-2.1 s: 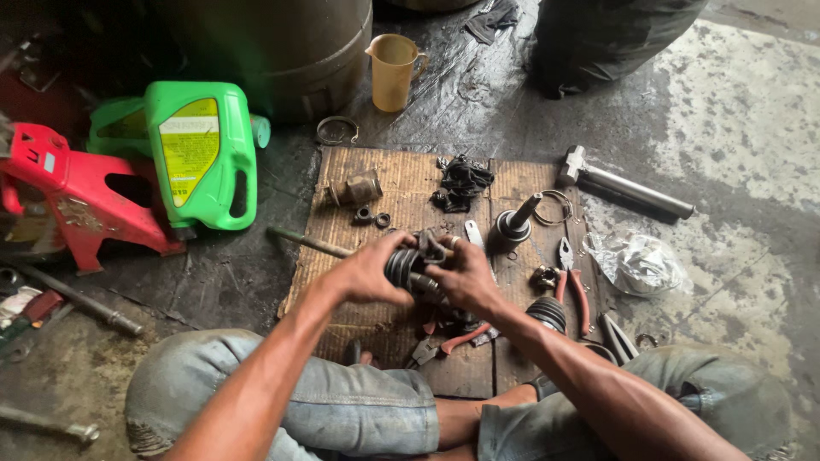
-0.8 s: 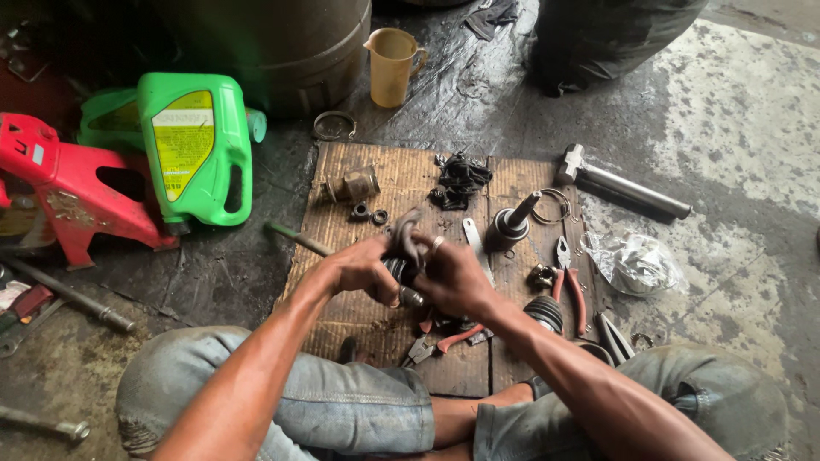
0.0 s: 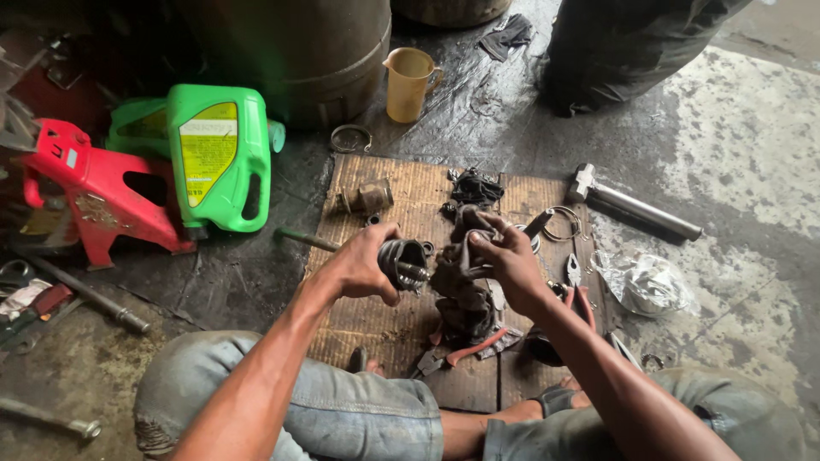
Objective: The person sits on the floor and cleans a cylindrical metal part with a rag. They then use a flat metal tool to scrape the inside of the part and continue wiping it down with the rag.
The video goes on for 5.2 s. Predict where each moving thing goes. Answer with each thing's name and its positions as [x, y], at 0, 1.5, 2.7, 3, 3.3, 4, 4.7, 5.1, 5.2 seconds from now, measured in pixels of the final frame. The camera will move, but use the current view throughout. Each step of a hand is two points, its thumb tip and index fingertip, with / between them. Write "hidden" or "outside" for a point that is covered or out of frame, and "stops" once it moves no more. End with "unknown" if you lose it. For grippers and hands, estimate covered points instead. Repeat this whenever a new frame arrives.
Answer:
metal axle shaft with ribbed rubber boot: [336, 247] [332, 250] [339, 253] [333, 248] [337, 251] [345, 254] [364, 264] [365, 274] [374, 281]
dirty gray rag: [464, 271] [469, 271] [463, 275] [457, 279] [453, 285] [463, 241] [432, 242] stops
left hand: [394, 301]/[402, 249] [400, 303]/[419, 253] [436, 276]/[423, 261] [425, 262]/[410, 260] [433, 278]/[415, 254] [433, 257]/[407, 266] [419, 277]/[418, 274] [430, 300]/[424, 267] [460, 311]/[433, 302]
right hand: [473, 236]/[469, 213] [475, 218]/[469, 208] [466, 245]/[467, 190] [460, 258]/[458, 221] [467, 312]/[499, 307] [484, 237]/[476, 206] [435, 249]/[437, 221] [445, 238]/[447, 213] [459, 237]/[462, 212]

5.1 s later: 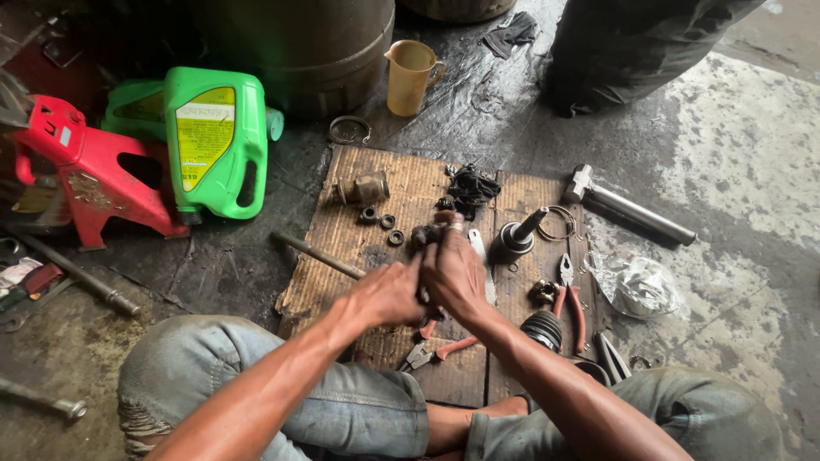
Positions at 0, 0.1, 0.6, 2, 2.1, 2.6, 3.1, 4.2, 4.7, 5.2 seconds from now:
metal axle shaft with ribbed rubber boot: [357, 274] [365, 281] [327, 207] [304, 227] [305, 230] [265, 231] [216, 241] [267, 237] [289, 246] [282, 242]
dirty gray rag: [427, 243] [431, 244] [452, 268] [404, 248] [402, 247] [389, 255] [484, 262] [453, 249] [419, 263] [417, 263]
left hand: [422, 301]/[417, 268] [451, 314]/[425, 304] [266, 124]/[334, 134] [318, 192]/[303, 183] [312, 188]/[296, 178] [221, 172]/[243, 193] [165, 178]/[167, 207] [177, 191]/[197, 222] [214, 191]/[225, 227] [210, 191]/[217, 225]
right hand: [439, 240]/[441, 215] [453, 239]/[457, 214] [484, 253]/[465, 224] [336, 257]/[356, 245] [362, 273]/[365, 257] [383, 266]/[388, 270] [512, 269]/[515, 269] [463, 258]/[457, 250] [422, 272]/[417, 276] [422, 259]/[414, 260]

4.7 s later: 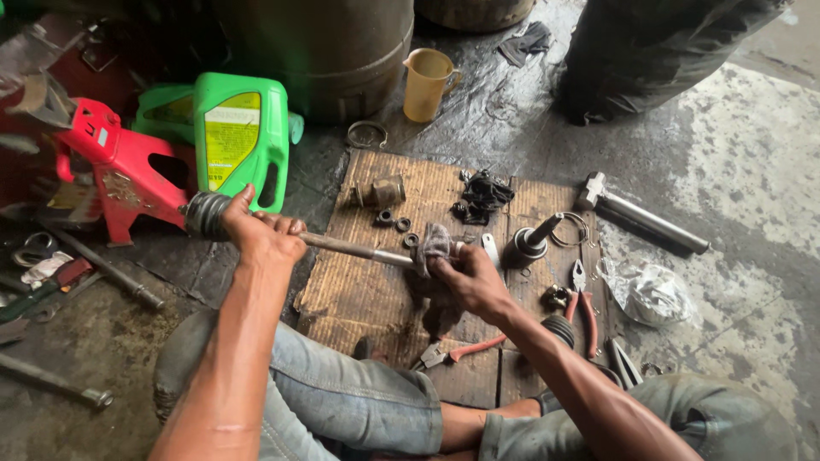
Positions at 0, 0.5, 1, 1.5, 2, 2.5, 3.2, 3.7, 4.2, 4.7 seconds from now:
metal axle shaft with ribbed rubber boot: [314, 239] [308, 236] [283, 240] [376, 305] [389, 332] [386, 309] stops
dirty gray rag: [436, 260] [434, 259] [497, 264] [492, 211] [472, 241] [474, 230] [471, 231] [481, 232] [464, 242] [442, 240]
cylindrical metal joint housing: [381, 192] [381, 192] [381, 192] [381, 192] [381, 192] [395, 188] [408, 168] [407, 232] [414, 264] [426, 280]
left hand: [244, 187]/[253, 221] [240, 187]/[247, 220] [227, 187]/[233, 206] [342, 248]/[346, 273] [372, 290]/[340, 292] [387, 222]/[371, 184] [414, 200]/[406, 162] [419, 266]/[406, 213] [425, 283]/[427, 274] [453, 303]/[445, 303]
right hand: [439, 268]/[434, 272] [439, 255]/[431, 256] [509, 254]/[510, 246] [519, 202]/[515, 187] [492, 270]/[492, 264] [492, 259]/[482, 242] [480, 255]/[481, 253] [505, 242]/[497, 244] [473, 249]/[461, 262] [450, 240]/[454, 227]

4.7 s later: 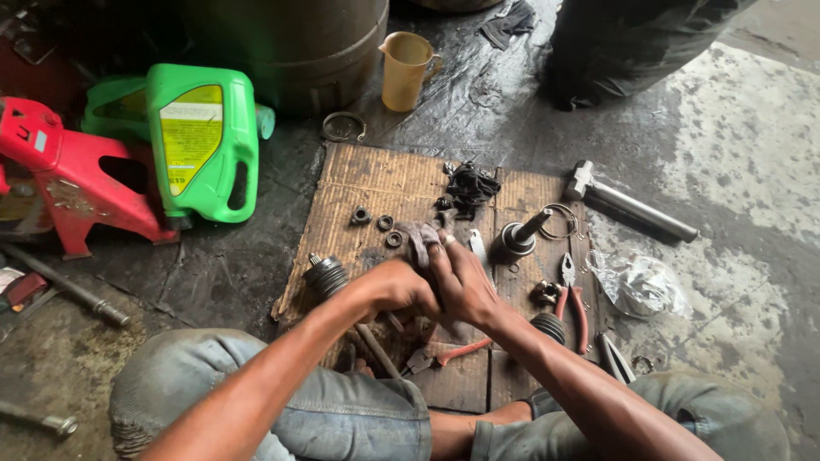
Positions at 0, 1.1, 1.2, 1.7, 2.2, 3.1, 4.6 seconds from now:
dirty gray rag: [425, 247] [418, 234] [429, 243] [453, 245] [475, 243] [473, 228] [377, 233]
cylindrical metal joint housing: [407, 295] [414, 275] [420, 283] [429, 274] [398, 249] [379, 252] [357, 251]
left hand: [438, 314]/[430, 314] [399, 285]/[394, 272] [419, 293]/[408, 279] [430, 281]/[422, 259] [416, 269]/[405, 244] [404, 239]/[397, 235] [353, 218]/[382, 219]
right hand: [434, 248]/[438, 232] [421, 255]/[425, 248] [431, 257]/[434, 247] [472, 221]/[470, 220] [503, 199]/[482, 212] [486, 209]/[483, 213] [380, 280]/[383, 223]

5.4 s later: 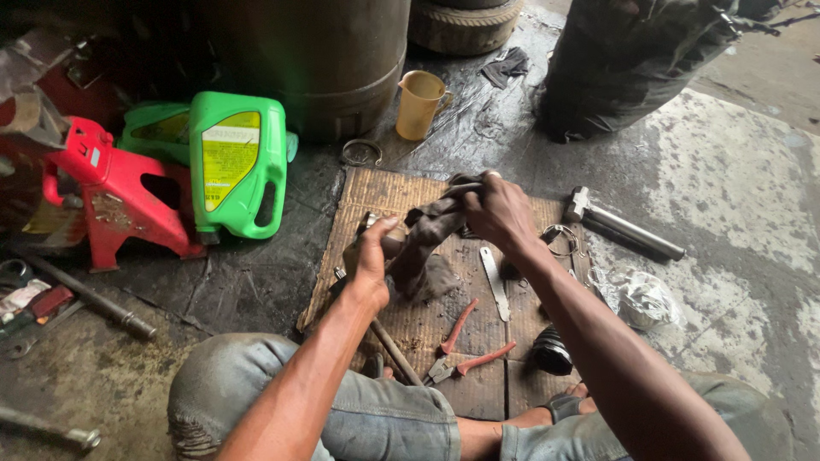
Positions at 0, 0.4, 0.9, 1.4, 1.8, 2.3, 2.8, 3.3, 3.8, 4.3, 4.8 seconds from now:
dirty gray rag: [429, 237] [470, 219] [395, 247] [427, 266] [428, 271] [405, 266] [465, 243] [407, 248] [444, 290] [413, 259] [434, 285]
cylindrical metal joint housing: [382, 239] [372, 241] [384, 248] [408, 240] [414, 230] [390, 242] [381, 238] [393, 245] [429, 238] [408, 238] [428, 232]
left hand: [391, 222]/[393, 232] [360, 217]/[365, 228] [374, 217]/[399, 218] [426, 240]/[430, 243] [440, 236]/[440, 215] [376, 203]/[397, 219] [338, 203]/[367, 218] [381, 218]/[410, 234] [438, 250]/[447, 258] [403, 215]/[417, 230] [424, 241]/[449, 216]
right hand: [472, 196]/[479, 194] [524, 181]/[529, 174] [404, 267]/[409, 226] [435, 271]/[435, 255] [424, 248]/[416, 252] [410, 269]/[418, 258] [470, 241]/[474, 205] [418, 278]/[416, 236] [445, 283]/[420, 248] [417, 254]/[428, 239] [426, 277]/[407, 258]

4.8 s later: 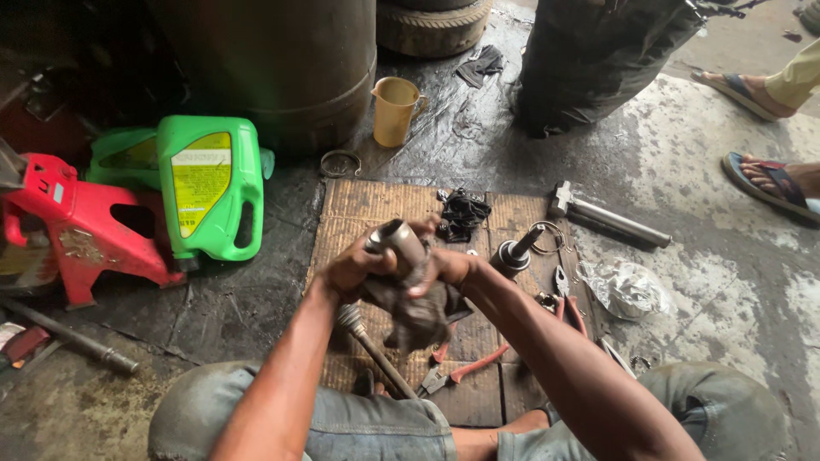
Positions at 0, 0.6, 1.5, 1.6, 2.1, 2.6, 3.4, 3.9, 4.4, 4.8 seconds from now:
dirty gray rag: [415, 297] [404, 294] [409, 270] [411, 269] [440, 249] [386, 276] [412, 304] [393, 264] [406, 272] [402, 285]
cylindrical metal joint housing: [400, 246] [392, 237] [380, 241] [381, 242] [363, 250] [354, 249] [386, 257] [358, 244] [372, 250] [395, 246]
left hand: [394, 257]/[420, 227] [398, 252]/[409, 255] [388, 222]/[405, 221] [388, 226]/[407, 224] [351, 222]/[359, 219] [352, 230]/[362, 233] [391, 245]/[402, 230] [372, 238]/[377, 237] [385, 249]/[382, 249] [399, 241]/[409, 239]
right hand: [406, 289]/[386, 272] [401, 283]/[386, 246] [410, 253]/[406, 246] [413, 252]/[410, 246] [459, 236]/[465, 215] [388, 273]/[382, 260] [405, 247]/[396, 249] [398, 268]/[397, 232] [409, 248]/[398, 241] [416, 249]/[406, 233]

